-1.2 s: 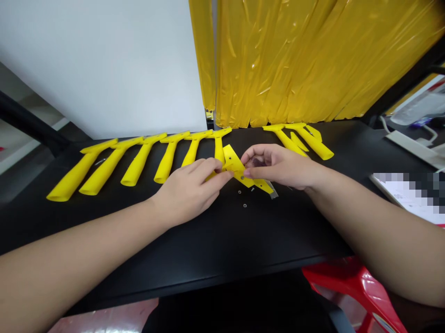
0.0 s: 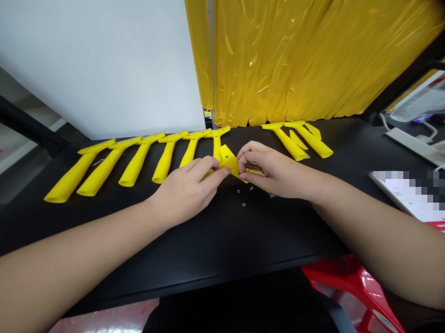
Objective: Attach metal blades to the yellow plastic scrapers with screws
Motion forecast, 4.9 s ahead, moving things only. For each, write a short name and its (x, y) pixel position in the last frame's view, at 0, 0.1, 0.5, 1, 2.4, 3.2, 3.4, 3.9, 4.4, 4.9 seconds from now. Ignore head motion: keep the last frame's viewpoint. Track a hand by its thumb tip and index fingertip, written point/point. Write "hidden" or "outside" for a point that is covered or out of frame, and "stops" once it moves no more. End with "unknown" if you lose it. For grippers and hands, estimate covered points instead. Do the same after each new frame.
yellow plastic scraper: (212, 170) (213, 169) (209, 167) (207, 168) (208, 169) (216, 218) (214, 218) (215, 208) stops
yellow plastic clamp plate: (255, 174) (255, 174) (259, 181) (254, 166) (249, 166) (256, 168) stops
thin metal blade: (272, 191) (272, 191) hidden hidden (255, 164) (270, 180) (270, 180) (270, 180) (273, 185) (273, 187)
left hand: (216, 179)/(228, 172) (215, 179)/(227, 170) (210, 176)/(223, 163) (209, 175)/(222, 163) (210, 176)/(221, 164) (229, 205)/(240, 191) (226, 198)/(237, 183) (225, 206)/(237, 203) (222, 211)/(236, 203) (223, 210)/(235, 203)
right hand: (244, 176)/(243, 176) (246, 172)/(246, 172) (255, 188)/(251, 191) (247, 190)/(243, 194) (251, 194)/(248, 199) (265, 163)/(261, 163) (268, 159)/(262, 160) (265, 160)/(259, 159) (255, 168)/(254, 165) (256, 171)/(250, 165)

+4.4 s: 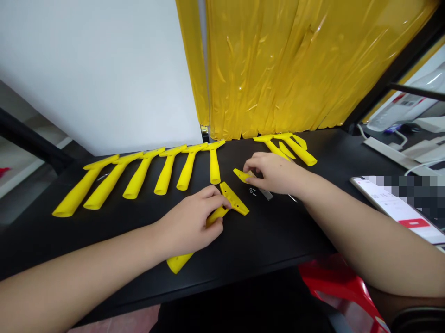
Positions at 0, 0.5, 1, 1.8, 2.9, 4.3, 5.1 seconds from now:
yellow plastic scraper: (211, 218) (212, 217) (212, 217) (202, 224) stops
small red-handled screwdriver: hidden hidden hidden (261, 231) (247, 234) stops
yellow plastic clamp plate: (245, 177) (247, 176) (250, 182) (252, 189) (254, 161) (255, 150) (261, 148)
thin metal blade: (266, 192) (265, 194) (265, 196) (258, 187) hidden hidden hidden
left hand: (219, 219)/(232, 211) (221, 218)/(231, 210) (220, 217)/(231, 210) (216, 219)/(223, 212) (215, 218)/(219, 212) stops
right hand: (249, 177)/(248, 175) (250, 180)/(244, 175) (258, 186)/(251, 179) (271, 236)/(262, 237) (257, 176)/(246, 171) (257, 167)/(250, 160) (255, 165)/(251, 155)

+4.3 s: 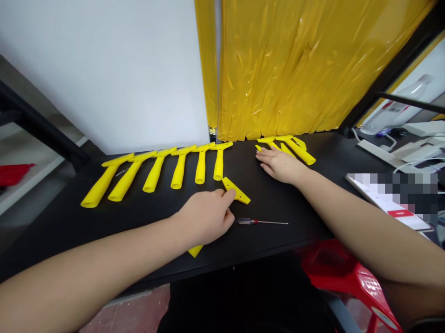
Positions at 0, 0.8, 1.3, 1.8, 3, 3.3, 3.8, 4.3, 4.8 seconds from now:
yellow plastic scraper: (216, 214) (216, 214) (216, 214) (227, 190) (252, 152) (254, 154) (254, 155) (257, 155) (261, 155)
left hand: (227, 208)/(229, 203) (228, 208)/(229, 205) (227, 209)/(229, 207) (232, 185)/(231, 175) (242, 201)/(251, 198) (240, 205)/(250, 204) (232, 195)/(239, 194) (230, 191)/(234, 184) (231, 188)/(233, 179)
right hand: (262, 165)/(255, 159) (259, 164)/(256, 154) (259, 163)/(260, 157) (271, 154)/(267, 153) (254, 168)/(252, 155) (258, 162)/(252, 153) (252, 167)/(250, 157) (253, 168)/(253, 159) (257, 164)/(256, 161)

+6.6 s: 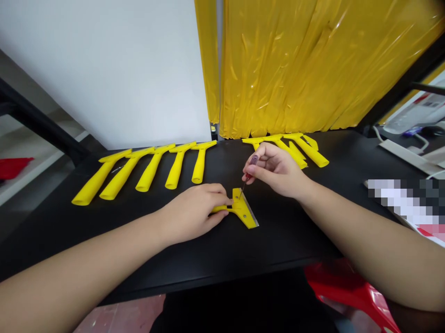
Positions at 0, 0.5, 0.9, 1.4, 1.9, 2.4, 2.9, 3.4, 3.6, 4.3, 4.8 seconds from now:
thin metal blade: (250, 208) (254, 208) (254, 208) (257, 210) stops
left hand: (226, 210)/(236, 207) (231, 212)/(237, 209) (231, 213)/(235, 209) (234, 215)/(238, 211) stops
right hand: (246, 172)/(256, 166) (246, 172)/(259, 164) (247, 172)/(260, 165) (242, 177)/(253, 171) (249, 169)/(244, 160) (253, 154)/(246, 152) (253, 146)/(254, 162) (254, 147)/(250, 160) (253, 153)/(251, 163) (254, 155)/(252, 161) (253, 153)/(256, 162)

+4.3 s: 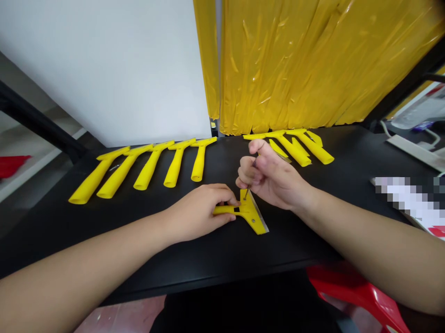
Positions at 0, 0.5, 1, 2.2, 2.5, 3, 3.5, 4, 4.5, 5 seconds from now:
yellow plastic scraper: (222, 210) (221, 209) (218, 200) stops
small red-handled screwdriver: (252, 173) (251, 172) (268, 160) (256, 191) (260, 191) (259, 179) (261, 183) (257, 181) (256, 184) (252, 186)
thin metal blade: (259, 212) (259, 210) (252, 198) (256, 205) stops
left hand: (234, 218)/(239, 212) (234, 216)/(239, 210) (230, 204)/(239, 199) (230, 203)/(239, 202) stops
right hand: (255, 151)/(254, 158) (254, 149)/(257, 159) (278, 123)/(277, 144) (260, 188)/(263, 185) (261, 181)/(255, 193) (256, 158)/(257, 180) (259, 154)/(258, 177) (259, 160)/(259, 173) (259, 164)/(263, 175) (257, 163)/(261, 179)

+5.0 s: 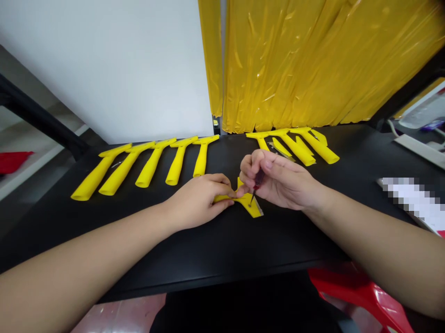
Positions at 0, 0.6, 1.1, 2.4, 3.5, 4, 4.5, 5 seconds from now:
yellow plastic scraper: (220, 198) (220, 198) (220, 198) (217, 191) (218, 191) (215, 188) (209, 180) (209, 181)
small red-handled screwdriver: (257, 184) (259, 181) (258, 181) (262, 159) (258, 168) (261, 176) (258, 172) (256, 171)
left hand: (232, 201)/(240, 202) (232, 201)/(240, 201) (232, 201)/(240, 201) (233, 194)/(239, 192) (235, 195)/(243, 191) (231, 192)/(237, 189) (227, 184)/(230, 180) (226, 185)/(229, 180)
right hand: (262, 161)/(265, 177) (264, 159)/(258, 173) (265, 168)/(261, 174) (249, 166)/(251, 162) (241, 178)/(244, 177) (255, 182)/(255, 184) (244, 185)/(245, 174) (242, 189)/(244, 176)

